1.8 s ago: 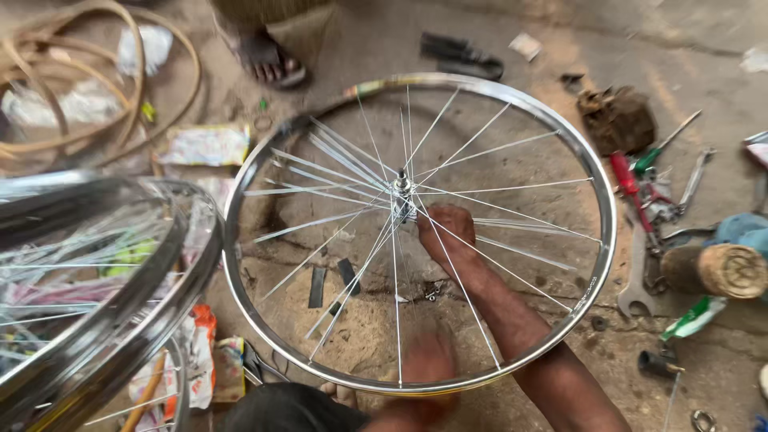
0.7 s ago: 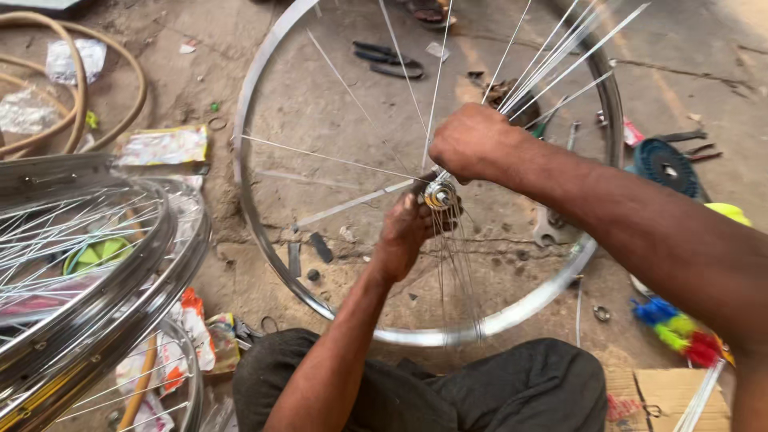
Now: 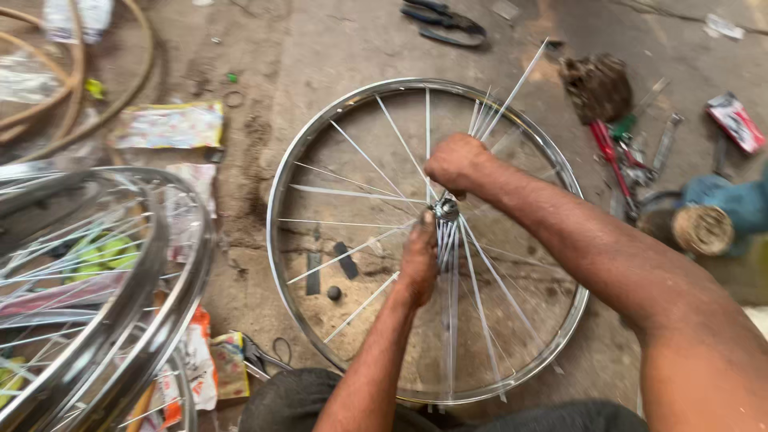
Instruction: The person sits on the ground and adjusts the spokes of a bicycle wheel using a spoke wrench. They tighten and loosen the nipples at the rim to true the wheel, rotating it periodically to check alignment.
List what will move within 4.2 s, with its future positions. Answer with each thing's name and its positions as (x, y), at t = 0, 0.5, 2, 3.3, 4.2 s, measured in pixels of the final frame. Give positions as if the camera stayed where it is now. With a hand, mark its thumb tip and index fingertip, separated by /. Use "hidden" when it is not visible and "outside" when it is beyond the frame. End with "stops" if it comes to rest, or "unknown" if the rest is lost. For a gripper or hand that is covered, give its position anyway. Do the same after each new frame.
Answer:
silver spoked bicycle wheel: (434, 230) (424, 215) (438, 219) stops
left hand: (429, 217)/(437, 212) (434, 220)/(428, 218) (436, 249)/(432, 260) (428, 263)/(425, 250) (427, 266)/(426, 256)
right hand: (467, 197)/(454, 187) (456, 116)/(474, 109) (464, 268)/(453, 272) (472, 308)/(477, 323) (460, 303)/(464, 314)

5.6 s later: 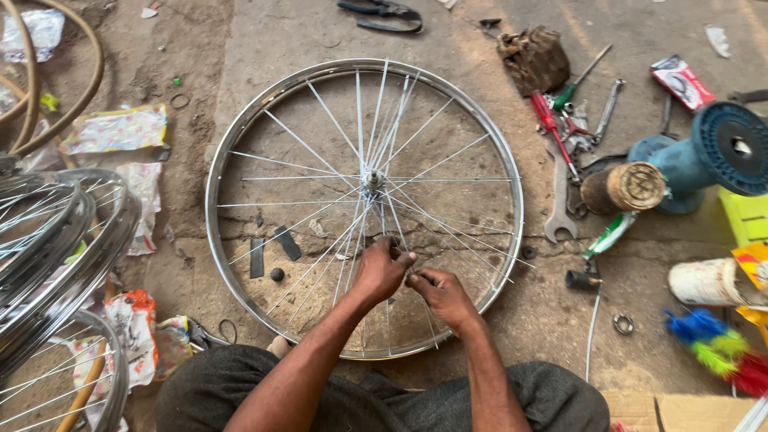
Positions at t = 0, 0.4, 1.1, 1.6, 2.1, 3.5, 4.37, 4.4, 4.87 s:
silver spoked bicycle wheel: (368, 200) (361, 199) (376, 220) (372, 188) (345, 163) (352, 179) (360, 171) (360, 171) (363, 166)
left hand: (410, 253)/(397, 250) (413, 268)/(408, 259) (426, 339)/(413, 329) (398, 315)/(393, 313) (388, 291)/(384, 284) (424, 292)/(417, 289) (426, 288)/(416, 280) (426, 287)/(416, 280) (437, 281)/(428, 273)
right hand: (410, 277)/(407, 285) (429, 304)/(445, 288) (459, 319)/(465, 316) (443, 304)/(444, 298) (435, 277)/(434, 276) (449, 311)/(451, 305) (440, 309)/(447, 306) (440, 309)/(447, 306) (430, 304)/(437, 302)

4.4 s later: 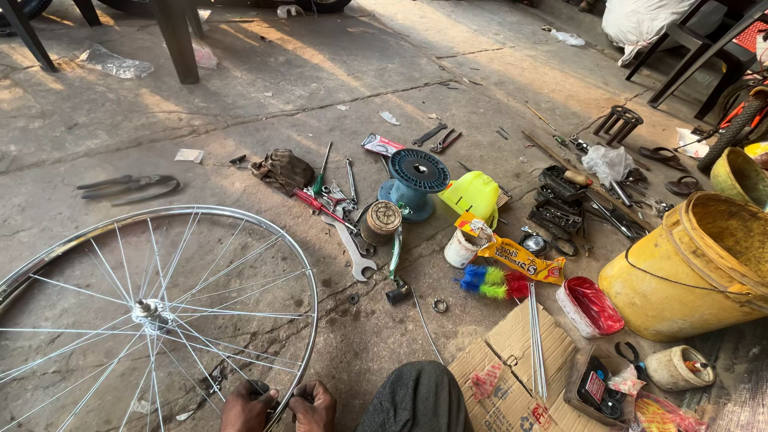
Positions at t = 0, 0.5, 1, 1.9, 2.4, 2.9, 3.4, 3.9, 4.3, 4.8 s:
left hand: (276, 389)/(266, 390) (281, 376)/(272, 376) (283, 375)/(270, 373) (277, 385)/(269, 387) (266, 380)/(257, 384) (265, 378)/(255, 382) (265, 378)/(258, 383) (273, 379)/(261, 386) (271, 383)/(263, 390) (273, 391)/(271, 387)
right hand: (293, 398)/(298, 391) (282, 401)/(288, 394) (286, 394)/(293, 388) (288, 401)/(290, 396) (276, 397)/(276, 398) (271, 401)/(273, 398) (269, 400)/(272, 396) (285, 403)/(284, 402) stops

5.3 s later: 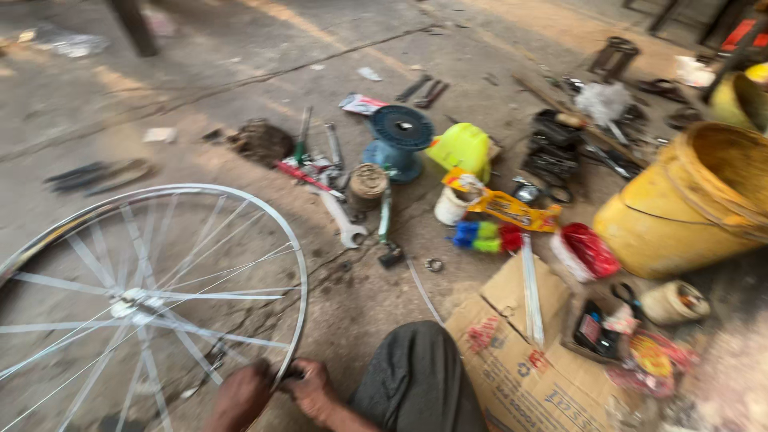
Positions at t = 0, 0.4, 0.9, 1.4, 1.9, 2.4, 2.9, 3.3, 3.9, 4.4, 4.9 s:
silver spoked bicycle wheel: (134, 314) (125, 324) (128, 323) (121, 323) (124, 324) (107, 334) (100, 339) (110, 345) (153, 294) (145, 296) (139, 305)
handful of small metal spoke nipples: hidden hidden hidden hidden hidden hidden (300, 371) (307, 368) (306, 377) (307, 388) hidden
left hand: (272, 373)/(266, 376) (267, 371)/(260, 381) (267, 373)/(265, 386) (264, 378)/(259, 385) (258, 381)/(255, 398) (233, 383)/(232, 379) (265, 371)/(260, 371) (253, 390)/(261, 404) (257, 366)/(255, 379) (265, 363)/(261, 373) (271, 364)/(267, 381)
right hand: (274, 383)/(276, 378) (272, 386)/(273, 383) (273, 385)/(275, 383) (272, 389)/(273, 385) (271, 396)/(272, 390) (250, 427)/(246, 424) (295, 364)/(285, 357) (303, 355)/(299, 348) (297, 362)/(298, 354) (300, 364)/(301, 363) (286, 380)/(290, 371)

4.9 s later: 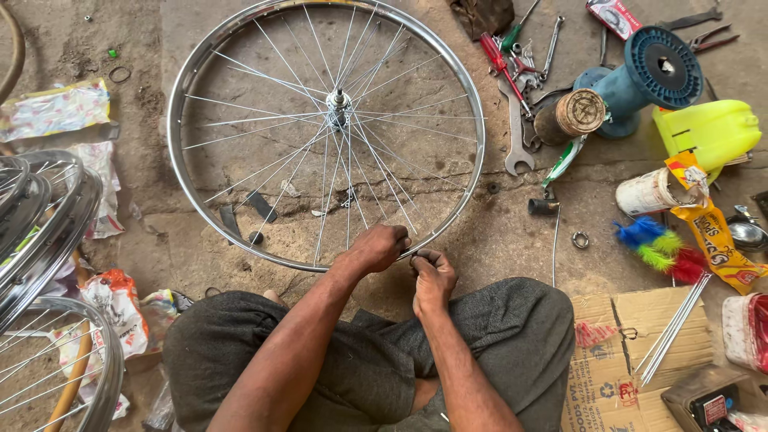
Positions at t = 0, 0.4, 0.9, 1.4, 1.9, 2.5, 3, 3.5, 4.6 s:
left hand: (409, 239)/(398, 250) (410, 240)/(400, 246) (410, 240)/(404, 242) (411, 239)/(403, 245) (409, 240)/(404, 247) (397, 244)/(391, 253) stops
right hand: (413, 259)/(419, 253) (407, 257)/(415, 255) (406, 258)/(413, 255) (409, 252)/(411, 251) (409, 255)/(410, 250) (404, 262)/(404, 257) stops

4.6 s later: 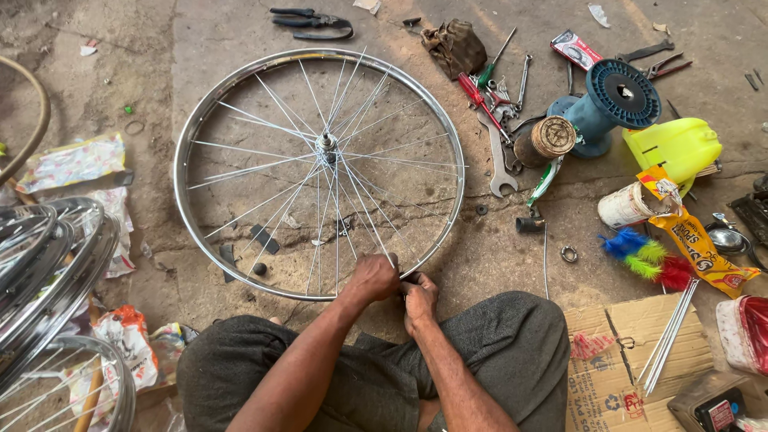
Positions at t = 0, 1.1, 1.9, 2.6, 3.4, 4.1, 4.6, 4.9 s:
silver spoked bicycle wheel: (323, 166) (325, 165) (333, 175) (330, 186) (316, 189) (310, 177) stops
handful of small metal spoke nipples: hidden (404, 295) (424, 289) (441, 284) hidden hidden hidden hidden
left hand: (392, 273)/(390, 276) (287, 211)/(298, 217) (403, 286)/(385, 286) (383, 309)/(375, 303) (342, 208)/(325, 204) (339, 197)/(348, 204) (334, 202)/(343, 204) (332, 202)/(344, 207)
right hand: (401, 285)/(401, 278) (404, 284)/(403, 276) (392, 290)/(386, 290) (445, 269)/(447, 268) (416, 222)/(413, 222) (354, 174)/(351, 189) (328, 145)/(320, 156) (327, 144)/(326, 153)

